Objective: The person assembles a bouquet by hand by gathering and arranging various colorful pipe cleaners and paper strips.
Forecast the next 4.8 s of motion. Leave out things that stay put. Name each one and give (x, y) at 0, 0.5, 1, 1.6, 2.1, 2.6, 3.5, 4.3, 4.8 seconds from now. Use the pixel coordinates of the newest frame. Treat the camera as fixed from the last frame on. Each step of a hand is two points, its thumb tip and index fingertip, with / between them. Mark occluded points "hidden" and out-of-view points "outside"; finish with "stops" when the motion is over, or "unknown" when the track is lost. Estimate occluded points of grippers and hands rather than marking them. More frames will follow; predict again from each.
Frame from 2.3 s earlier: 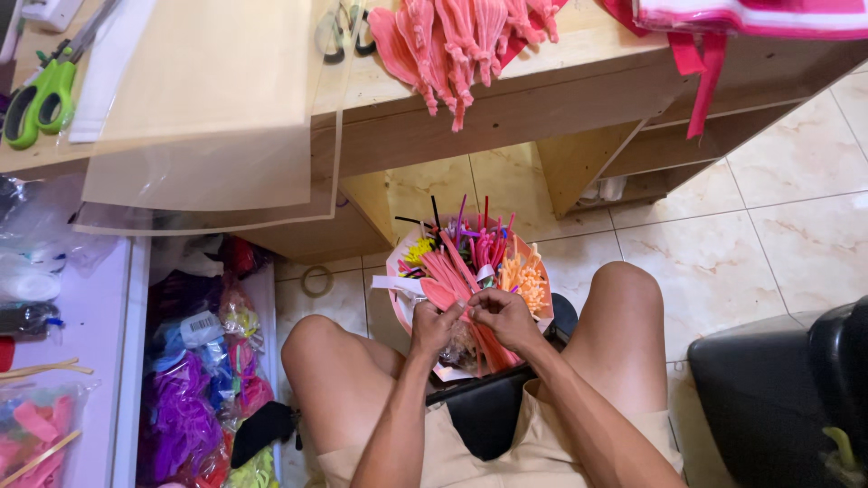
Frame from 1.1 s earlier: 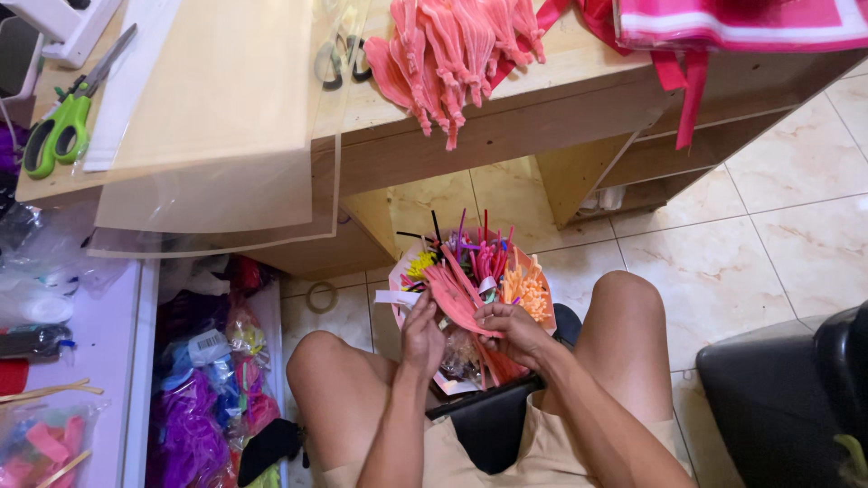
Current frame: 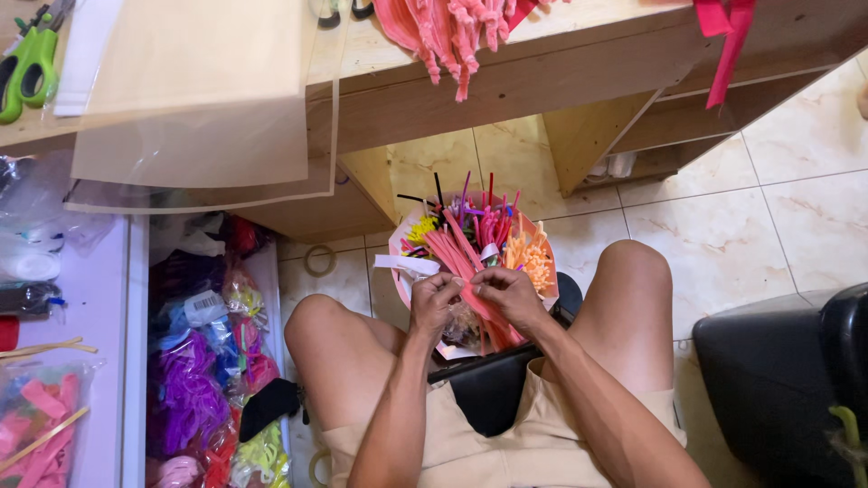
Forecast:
pink pipe cleaner petal: (471, 296) (468, 297) (468, 295) (463, 293) (459, 292) (454, 286) (449, 281) (454, 284) (449, 279)

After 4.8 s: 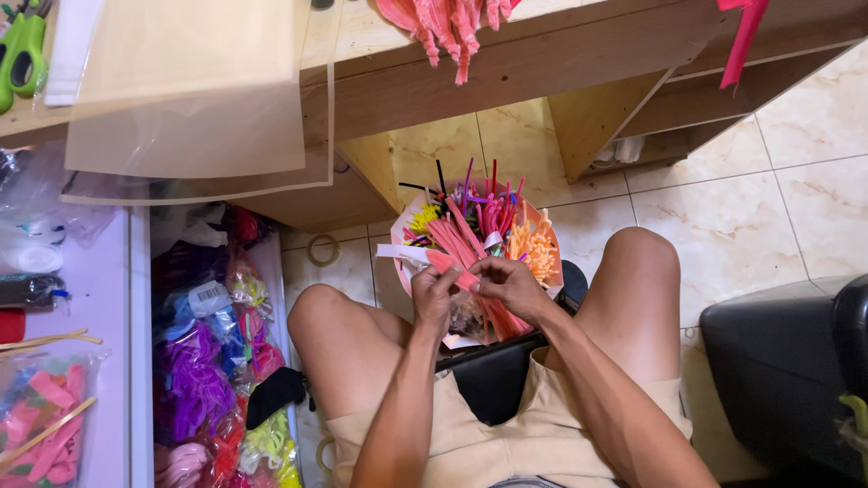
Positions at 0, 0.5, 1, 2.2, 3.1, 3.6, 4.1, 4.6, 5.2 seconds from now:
pink pipe cleaner petal: (452, 268) (448, 264) (448, 265) (465, 286) (486, 254) (491, 268) (487, 278) stops
left hand: (465, 264)/(457, 272) (468, 268)/(460, 276) (462, 262)/(458, 270) (463, 279)/(460, 282) (481, 287)/(482, 289) (481, 296)/(482, 303) (485, 296)/(483, 304) (498, 301)/(499, 306) (495, 302)/(497, 308)
right hand: (472, 290)/(469, 273) (470, 286)/(471, 275) (470, 290)/(468, 278) (472, 291)/(468, 284) (464, 277)/(469, 272) (485, 259)/(492, 265) (477, 264)/(482, 265) stops

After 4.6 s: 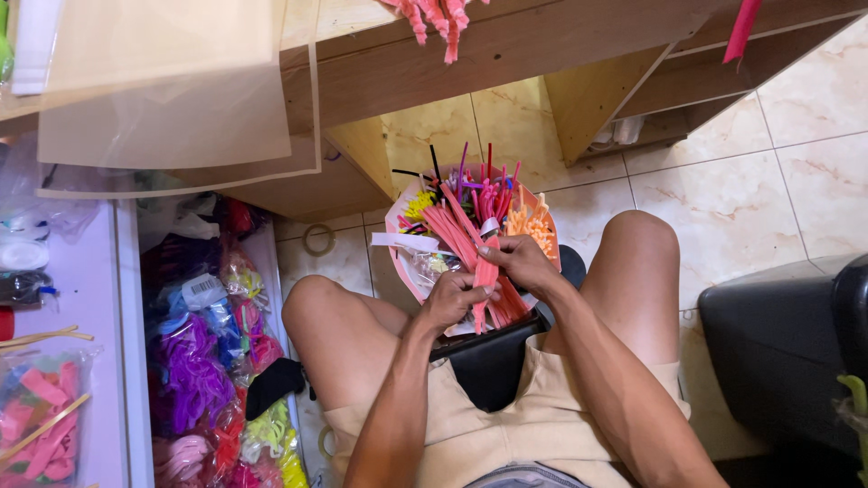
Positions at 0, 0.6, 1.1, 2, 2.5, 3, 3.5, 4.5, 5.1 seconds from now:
pink pipe cleaner petal: (486, 270) (483, 272) (453, 249) (454, 252) (483, 241) (488, 247) (490, 257) (503, 203) outside
left hand: (495, 290)/(497, 295) (493, 292)/(495, 298) (459, 253)/(468, 256) (448, 251)/(453, 261) (487, 277)/(475, 249) (485, 272)/(483, 266) (490, 276)/(492, 281) (461, 250)/(467, 245) (460, 256)/(463, 252)
right hand: (474, 249)/(477, 257) (477, 251)/(478, 258) (475, 236)/(471, 252) (454, 276)/(456, 289) (473, 251)/(477, 257) (475, 249)/(480, 256) (488, 236)/(491, 246) (506, 239)/(506, 232) outside

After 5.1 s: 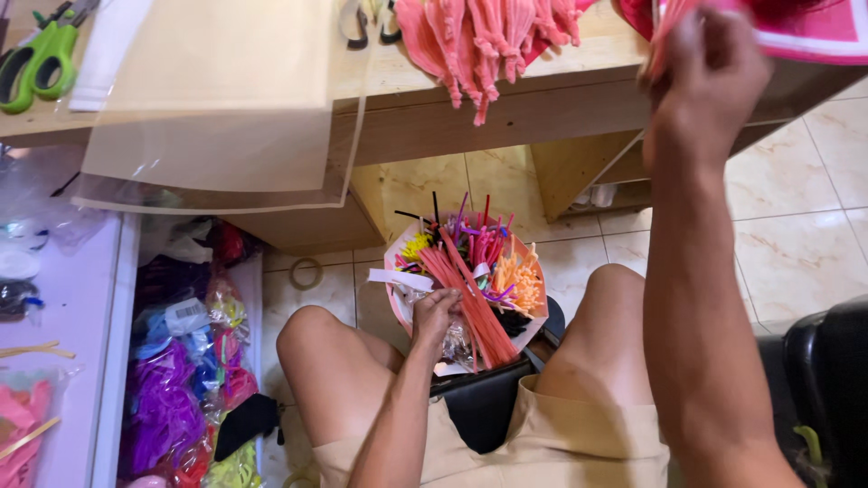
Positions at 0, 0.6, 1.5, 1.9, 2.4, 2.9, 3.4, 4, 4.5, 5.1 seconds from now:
small bunch of folded pink pipe cleaners: hidden hidden (472, 309) (454, 314) (466, 305) (462, 313) (460, 306) (439, 292) (425, 312) (404, 304)
left hand: (459, 294)/(461, 290) (461, 293)/(462, 291) (473, 298)/(468, 284) (413, 278)/(421, 272) (445, 285)/(449, 283) (458, 290)/(458, 287) (448, 285)/(450, 285) (425, 278)/(431, 276) (436, 300)/(436, 300) (397, 281)/(413, 279)
right hand: (681, 9)/(675, 27) (517, 232)/(513, 237) (478, 321)/(467, 302) (475, 337)/(464, 331) (487, 284)/(487, 275) (465, 312)/(461, 303) (466, 300)/(457, 309) (464, 306)/(459, 309) (463, 326)/(460, 312) (489, 298)/(481, 292)

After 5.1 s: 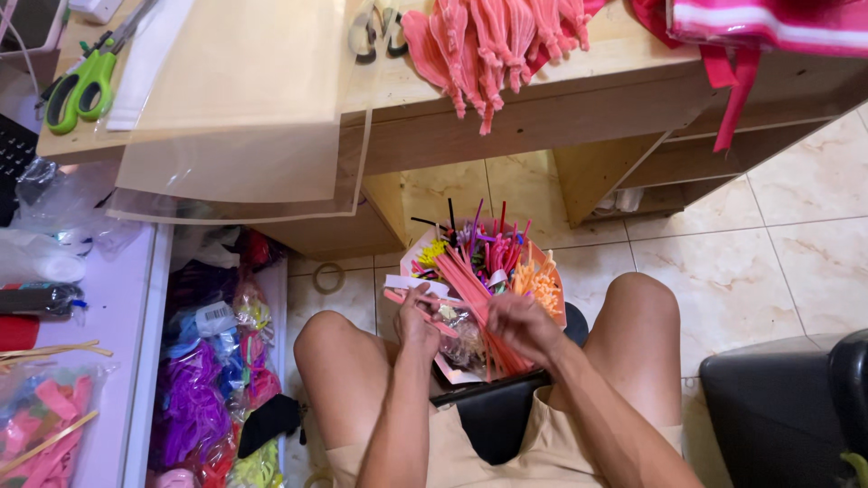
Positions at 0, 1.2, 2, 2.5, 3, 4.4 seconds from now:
small bunch of folded pink pipe cleaners: (418, 310) (457, 315) (438, 310) stops
left hand: (411, 288)/(427, 286) (469, 296)/(475, 291) (440, 286)/(448, 282) (433, 283)/(442, 280) (434, 285)/(441, 292) (436, 286)/(448, 290)
right hand: (501, 306)/(494, 300) (480, 316)/(477, 310) (482, 311)/(478, 318) (475, 323)/(470, 315) (478, 340)/(472, 337) (509, 286)/(498, 283)

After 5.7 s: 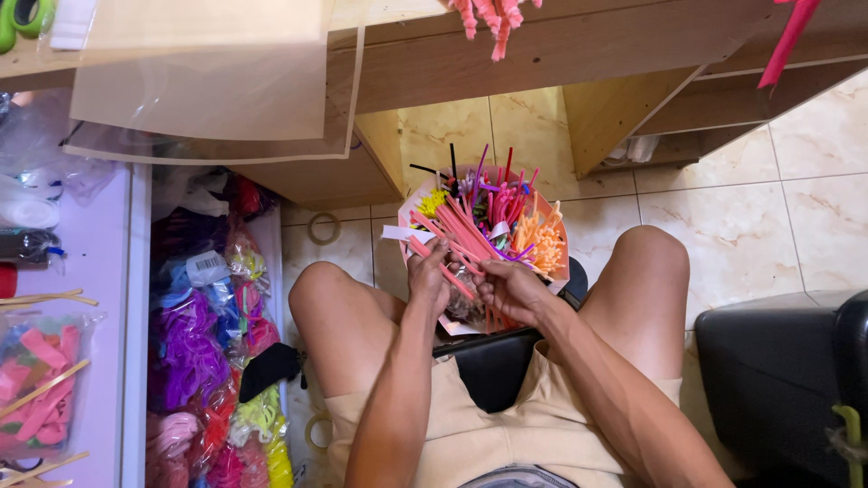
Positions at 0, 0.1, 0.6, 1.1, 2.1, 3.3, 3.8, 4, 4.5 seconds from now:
small bunch of folded pink pipe cleaners: (442, 267) (443, 268) (439, 267) (438, 265) (441, 267) (489, 270) (492, 266) (484, 260) (481, 260)
left hand: (448, 240)/(452, 237) (448, 240)/(452, 235) (440, 233)/(445, 233) (429, 236)/(436, 234) (422, 235)/(429, 234) (493, 273)/(491, 278) (501, 270)/(492, 254) (491, 264)/(493, 257) (483, 259)/(481, 246)
right hand: (481, 261)/(475, 268) (481, 266)/(473, 267) (475, 270)/(473, 261) (463, 286)/(463, 279) (469, 279)/(470, 274) (494, 260)/(495, 240) (501, 249)/(508, 230) (486, 254)/(492, 238) (488, 254)/(485, 239)

